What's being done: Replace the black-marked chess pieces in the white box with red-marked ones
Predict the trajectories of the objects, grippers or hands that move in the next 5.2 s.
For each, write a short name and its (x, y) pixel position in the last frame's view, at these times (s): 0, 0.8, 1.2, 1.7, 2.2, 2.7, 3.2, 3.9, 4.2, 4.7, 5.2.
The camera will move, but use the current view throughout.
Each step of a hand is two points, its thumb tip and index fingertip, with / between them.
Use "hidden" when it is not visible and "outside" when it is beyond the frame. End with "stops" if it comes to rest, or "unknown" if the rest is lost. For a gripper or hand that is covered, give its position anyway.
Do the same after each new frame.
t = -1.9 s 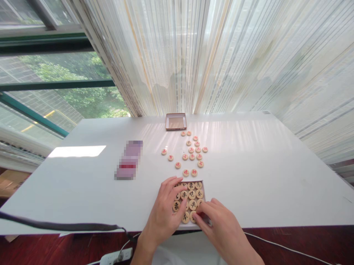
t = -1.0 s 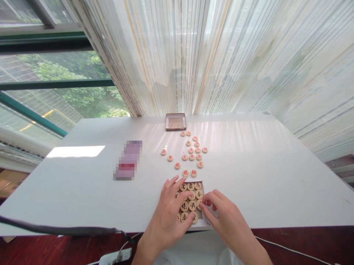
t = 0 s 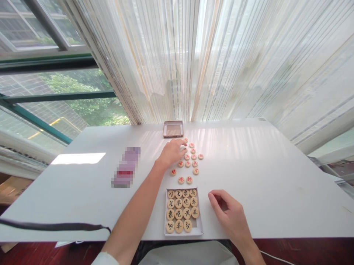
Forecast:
black-marked wooden chess piece: (185, 148) (186, 179) (184, 202) (197, 196) (207, 191) (199, 200) (192, 202) (191, 203) (192, 204) (190, 203) (190, 211)
left hand: (186, 150)/(187, 147) (186, 184)/(187, 174) (181, 206)/(182, 196) (187, 210)/(190, 196) (193, 210)/(198, 197) (193, 209)/(198, 198) (190, 209)/(193, 198) (192, 210)/(193, 198) (190, 208)/(193, 203) (187, 208)/(189, 204) (186, 215)/(189, 212)
right hand: (211, 194)/(209, 199) (210, 194)/(209, 198) (207, 198)/(205, 199) (200, 196)/(199, 193) (208, 194)/(207, 188) (202, 202)/(200, 197) (200, 201)/(196, 198) (196, 204)/(193, 202) (195, 207)/(192, 203) (206, 199)/(203, 199) (201, 213)/(195, 200)

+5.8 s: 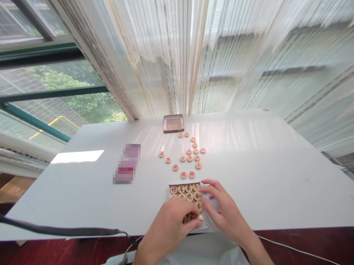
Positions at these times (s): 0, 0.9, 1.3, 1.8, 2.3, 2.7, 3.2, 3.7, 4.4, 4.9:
left hand: (200, 224)/(200, 220) (197, 213)/(199, 212) (178, 227)/(179, 208) (177, 229)/(178, 206) (179, 233)/(177, 193) (180, 239)/(176, 192) (182, 241)/(176, 189) (165, 151)/(168, 147) (192, 176)/(192, 173) (193, 176)/(193, 176)
right hand: (205, 198)/(199, 194) (205, 200)/(198, 192) (204, 217)/(200, 217) (204, 215)/(198, 210) (200, 234)/(194, 200) (198, 239)/(193, 196) (199, 231)/(192, 193) (210, 179)/(207, 177) (212, 175)/(208, 178) (211, 176)/(208, 180)

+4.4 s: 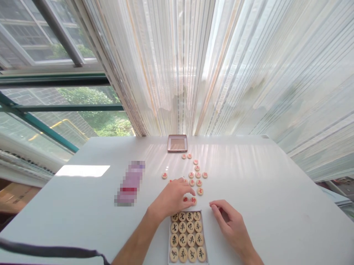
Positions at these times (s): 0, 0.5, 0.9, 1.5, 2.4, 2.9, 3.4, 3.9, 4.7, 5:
red-marked wooden general piece: (194, 200) (193, 200) (197, 203) (213, 203) (208, 204) (187, 220) (181, 218) (182, 221) (175, 218) (175, 218)
left hand: (195, 203)/(195, 200) (195, 203)/(196, 203) (196, 209)/(198, 199) (177, 229)/(178, 213) (171, 223)/(175, 215) (175, 222)/(178, 214) (179, 221)/(181, 215) (179, 226)/(182, 216) (170, 228)/(174, 216) (170, 229)/(173, 215)
right hand: (215, 206)/(211, 208) (214, 206)/(211, 209) (210, 205)/(206, 202) (213, 201)/(211, 198) (207, 209)/(206, 202) (190, 228)/(187, 215) (186, 223)/(180, 219) (183, 219)/(181, 220) (179, 218)/(177, 219) (177, 218)/(176, 221)

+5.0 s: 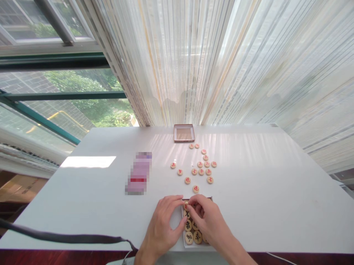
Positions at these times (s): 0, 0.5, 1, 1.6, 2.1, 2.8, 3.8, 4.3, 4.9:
left hand: (183, 216)/(186, 204) (182, 215)/(186, 204) (181, 215)/(187, 205) (181, 214)/(187, 205) (181, 215)/(188, 205) (182, 214)/(187, 204) (192, 251)/(190, 213) (187, 244)/(189, 210) (188, 246)/(189, 207)
right hand: (189, 206)/(188, 208) (191, 208)/(190, 212) (190, 209)/(187, 211) (191, 208)/(187, 211) (191, 208)/(188, 211) (192, 209)/(189, 212) (218, 214)/(214, 208) stops

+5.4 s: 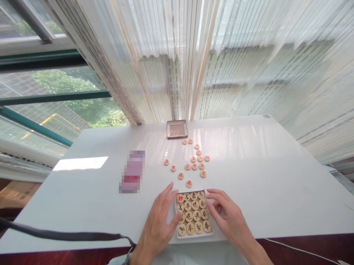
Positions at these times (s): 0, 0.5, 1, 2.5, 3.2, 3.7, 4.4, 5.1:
red-marked wooden advisor piece: (203, 174) (203, 174) (203, 174) (202, 184) (199, 187) (200, 186) (191, 197) (189, 199)
left hand: (179, 212)/(177, 191) (178, 197)/(182, 192) (179, 196)/(181, 193) (180, 200)/(181, 195) (180, 201)/(182, 195) (179, 201)/(181, 194) (182, 202)/(183, 194) (186, 205)/(186, 195)
right hand: (210, 203)/(206, 201) (212, 192)/(208, 190) (211, 186)/(207, 185) (203, 188)/(198, 182) (201, 190)/(196, 186) (200, 191)/(197, 183) (196, 202)/(187, 198) (192, 205)/(188, 196)

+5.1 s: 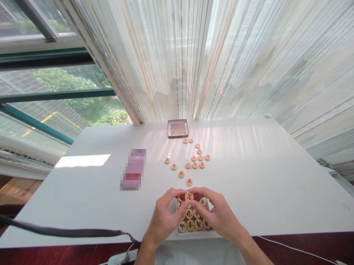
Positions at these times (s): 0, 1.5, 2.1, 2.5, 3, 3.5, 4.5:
left hand: (186, 202)/(187, 193) (181, 199)/(183, 193) stops
right hand: (193, 202)/(189, 193) (195, 193)/(189, 193) (189, 195)/(187, 195) (190, 193)/(189, 197) (191, 197)/(187, 198) stops

